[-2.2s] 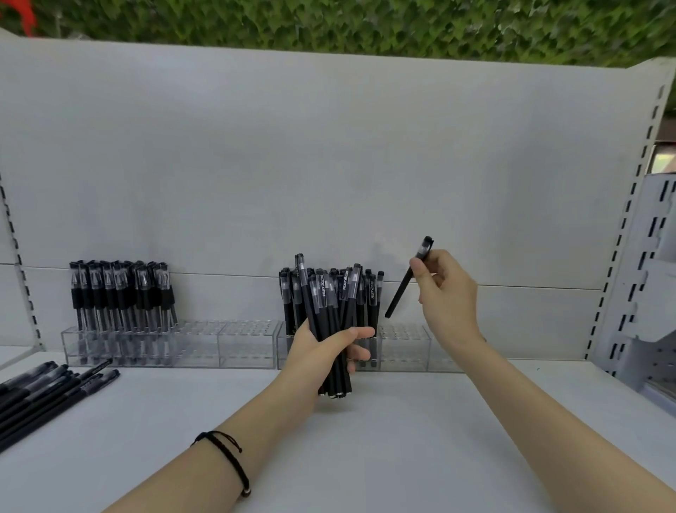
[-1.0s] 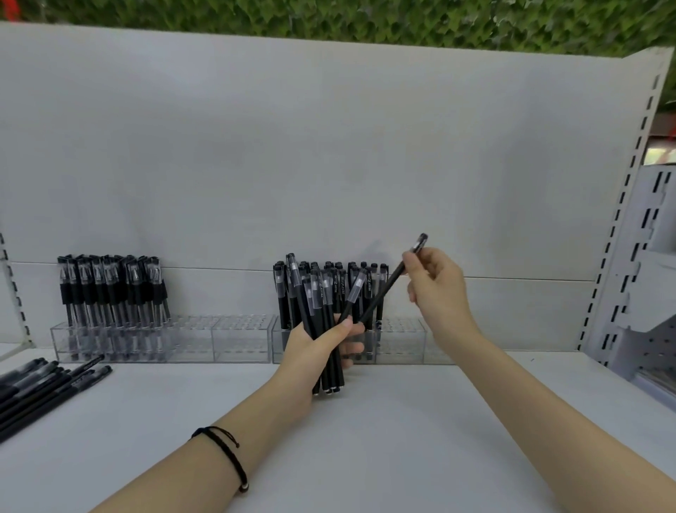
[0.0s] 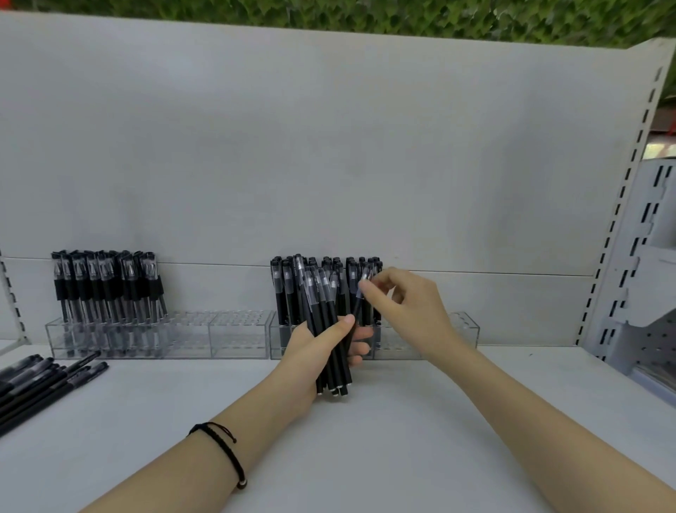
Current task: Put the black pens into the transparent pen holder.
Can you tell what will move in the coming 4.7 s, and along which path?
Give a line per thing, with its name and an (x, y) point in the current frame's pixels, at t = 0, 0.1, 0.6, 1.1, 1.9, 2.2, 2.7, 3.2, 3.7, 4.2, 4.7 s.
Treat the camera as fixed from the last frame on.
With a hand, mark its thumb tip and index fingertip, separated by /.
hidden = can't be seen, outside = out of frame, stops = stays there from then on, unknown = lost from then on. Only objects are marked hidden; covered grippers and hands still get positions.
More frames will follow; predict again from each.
black pen: (356, 313) (357, 316) (402, 279) (382, 301) hidden hidden hidden hidden hidden hidden hidden
black pen: hidden hidden hidden (343, 325) (427, 266) (405, 278) (393, 292) (389, 299) hidden hidden hidden
black pen: hidden hidden hidden hidden (337, 324) (345, 324) (356, 323) (354, 322) (367, 309) (411, 274) (399, 288)
left hand: (354, 316)/(359, 321) (357, 319)/(360, 321) (356, 343)/(353, 330) (356, 323)/(355, 328) (349, 323)/(350, 321) (352, 323)/(347, 323) (359, 324)/(359, 329) (355, 317)/(357, 322) (358, 314)/(358, 317) (356, 315)/(358, 333) (357, 320)/(360, 336)
right hand: (361, 281)/(369, 296) (356, 285)/(369, 304) (409, 251)/(409, 264) (372, 288)/(392, 270) (443, 236)/(436, 246) (412, 251)/(411, 258) (394, 265)/(393, 265) (399, 267)/(400, 281) (386, 263)/(382, 273) (423, 244)/(421, 244) (401, 254)/(401, 257)

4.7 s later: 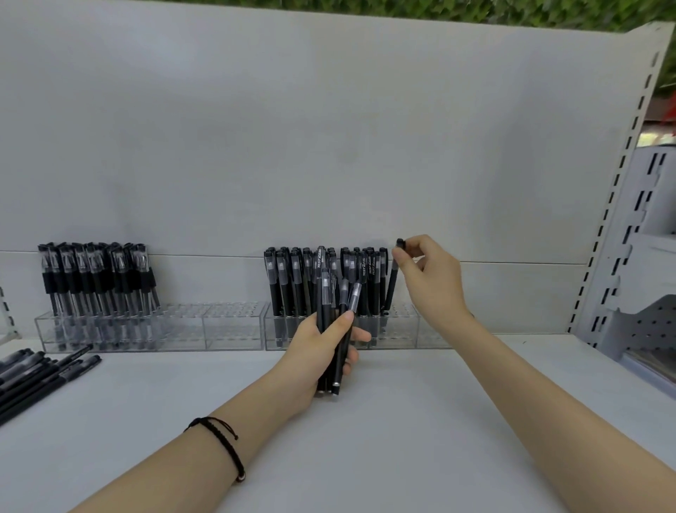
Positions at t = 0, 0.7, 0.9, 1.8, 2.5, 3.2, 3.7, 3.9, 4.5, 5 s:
black pen: (345, 334) (358, 317) (408, 266) (388, 295) hidden hidden hidden hidden hidden hidden
black pen: hidden hidden hidden hidden (387, 274) (399, 281) (399, 277) (396, 282) (396, 293) (396, 293)
black pen: hidden hidden hidden hidden hidden hidden hidden hidden (354, 320) (428, 254)
left hand: (352, 310)/(356, 326) (351, 305)/(358, 305) (347, 305)/(357, 308) (349, 311)/(357, 312) (352, 310)/(364, 313) (354, 308)/(368, 308) (354, 309)/(367, 309) (354, 308)/(368, 310) (360, 311)/(374, 306) (354, 313)/(367, 325)
right hand: (396, 244)/(396, 247) (366, 261)/(363, 278) (429, 229)/(419, 240) (389, 261)/(389, 269) (408, 237)/(405, 249) (400, 257)/(402, 261) (398, 262)/(408, 256) (393, 265)/(399, 262) (370, 270)/(377, 289) (442, 223)/(436, 232)

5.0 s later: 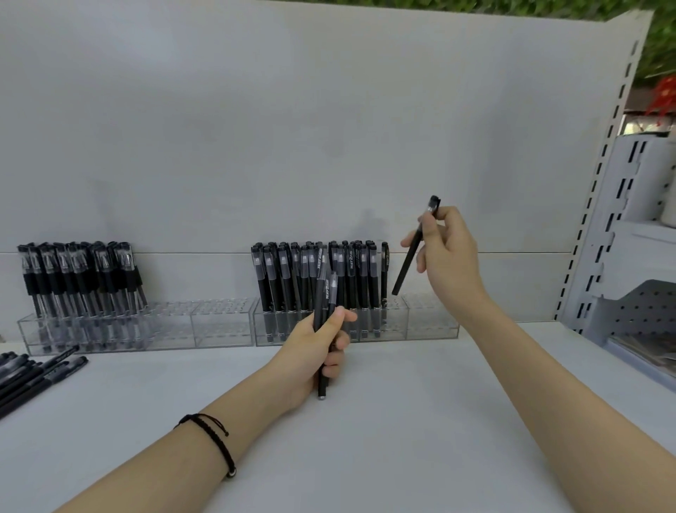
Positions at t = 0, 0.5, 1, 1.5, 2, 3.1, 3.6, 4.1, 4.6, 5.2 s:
bunch of black pens: (324, 323) (329, 327) (333, 325) (332, 322) (327, 322) (341, 309) hidden hidden hidden hidden
black pen: (415, 245) (402, 258) (384, 285) hidden hidden hidden hidden hidden hidden hidden
black pen: hidden hidden (342, 321) (345, 321) (415, 256) (390, 286) hidden hidden hidden hidden
black pen: hidden hidden hidden hidden hidden (346, 309) (392, 264) (406, 264) (396, 283) hidden
black pen: hidden hidden hidden hidden hidden (337, 305) (337, 304) (339, 305) (340, 305) (364, 282)
left hand: (343, 306)/(356, 318) (341, 304)/(350, 316) (344, 307)/(355, 312) (349, 304)/(354, 307) (337, 299)/(354, 314) (348, 304)/(364, 301) (341, 305)/(355, 323) (333, 300)/(353, 322) (337, 301)/(354, 318) (358, 319)/(357, 330)
right hand: (429, 214)/(422, 223) (410, 230)/(409, 234) (386, 254)/(401, 280) (353, 273)/(356, 282) (430, 221)/(426, 224) (377, 254)/(401, 277) (404, 236)/(402, 238) (414, 240)/(413, 239) (408, 259)/(412, 262) (376, 250)/(373, 260)

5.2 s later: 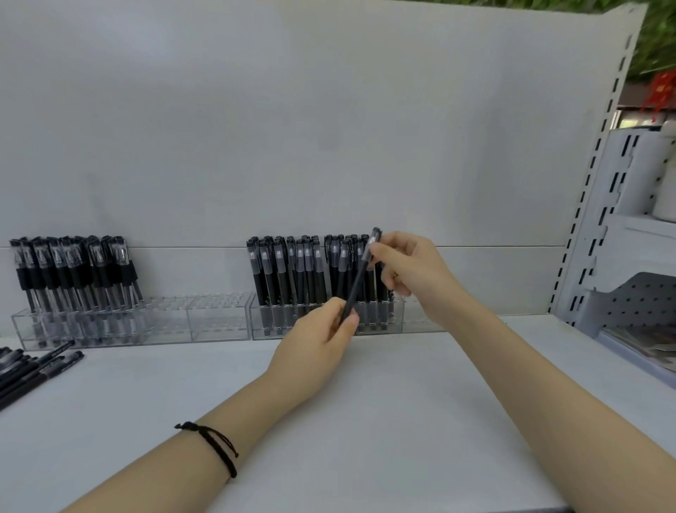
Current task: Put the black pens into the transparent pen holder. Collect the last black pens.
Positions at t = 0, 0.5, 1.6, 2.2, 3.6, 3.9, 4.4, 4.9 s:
black pen: (360, 275) (408, 256) (389, 273) stops
pair of black pens: hidden hidden hidden hidden (5, 410) (35, 407) (50, 386) (2, 317)
left hand: (354, 312)/(353, 323) (354, 338)/(344, 325) (259, 353)/(256, 338) (16, 338)/(19, 333) outside/(6, 303) outside/(8, 303) outside/(17, 306) outside/(23, 326)
right hand: (372, 244)/(369, 254) (415, 226)/(415, 232) (320, 290)/(328, 283) (81, 348)/(110, 327) (18, 339)/(50, 350) (7, 389)/(45, 373) (38, 367)/(43, 364) (7, 294)/(19, 300)

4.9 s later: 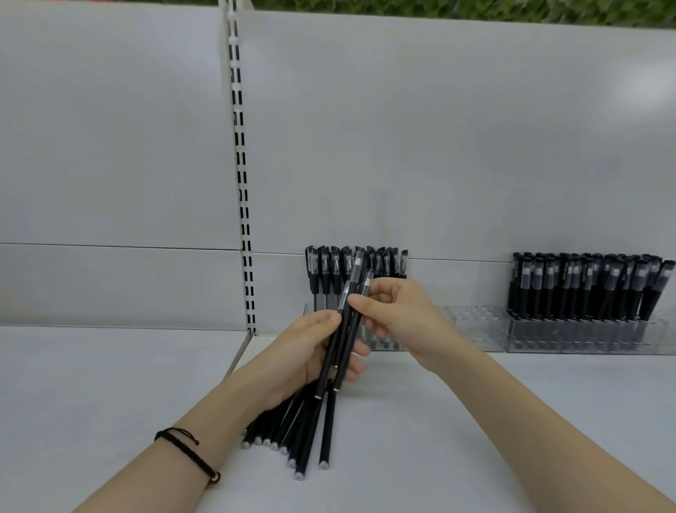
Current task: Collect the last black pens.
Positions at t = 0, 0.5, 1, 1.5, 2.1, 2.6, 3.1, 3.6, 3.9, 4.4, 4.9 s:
bunch of black pens: (333, 341) (288, 295) (302, 306) (297, 307) (296, 318) (323, 326) (285, 294) (292, 305) (292, 312) (306, 318) (270, 291)
small bunch of black pens: (317, 423) (317, 423) (323, 415) (378, 401) (377, 364) (347, 326) hidden hidden hidden hidden hidden
small bunch of black pens: hidden hidden hidden (300, 408) (300, 408) (300, 408) (300, 408) (366, 395) (375, 374) (340, 306) hidden
left hand: (343, 313)/(361, 328) (297, 276)/(311, 288) (309, 285)/(327, 299) (308, 286)/(319, 299) (310, 294)/(319, 307) (343, 306)/(360, 316) (299, 277)/(306, 287) (308, 286)/(310, 300) (311, 290)/(316, 305) (330, 300)/(343, 312) (291, 273)/(291, 290)
right hand: (348, 298)/(351, 304) (321, 345)/(345, 351) (326, 381)/(341, 363) (343, 383)/(347, 352) (349, 340)/(353, 339) (353, 292)/(359, 298) (312, 352)/(332, 362) (344, 377)/(350, 368) (348, 354)/(358, 353) (344, 281)/(349, 285) (314, 329)/(324, 334)

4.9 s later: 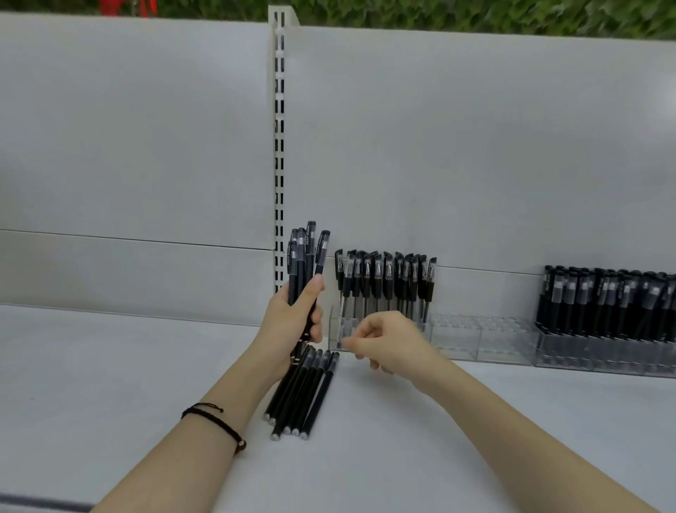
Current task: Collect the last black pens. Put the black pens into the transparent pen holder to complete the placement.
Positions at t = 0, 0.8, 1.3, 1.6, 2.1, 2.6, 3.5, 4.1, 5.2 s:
bunch of black pens: (302, 291) (315, 301) (310, 308) (332, 322) (335, 321) (344, 316) (340, 318) (505, 315) outside
pair of black pens: (316, 396) (362, 390) (372, 344) (366, 317) hidden hidden hidden hidden hidden
left hand: (323, 274)/(321, 290) (333, 284)/(333, 298) (331, 297)/(339, 303) (357, 312)/(375, 324) (366, 321)/(348, 327) (371, 312)/(368, 320) (367, 327)/(361, 327) (499, 323)/(488, 317) outside
right hand: (342, 329)/(351, 335) (331, 382)/(341, 360) (352, 324)/(363, 332) (363, 295)/(364, 297) (346, 293)/(355, 296) (360, 259)/(359, 242) (403, 278)/(398, 286) (571, 342)/(555, 324) outside

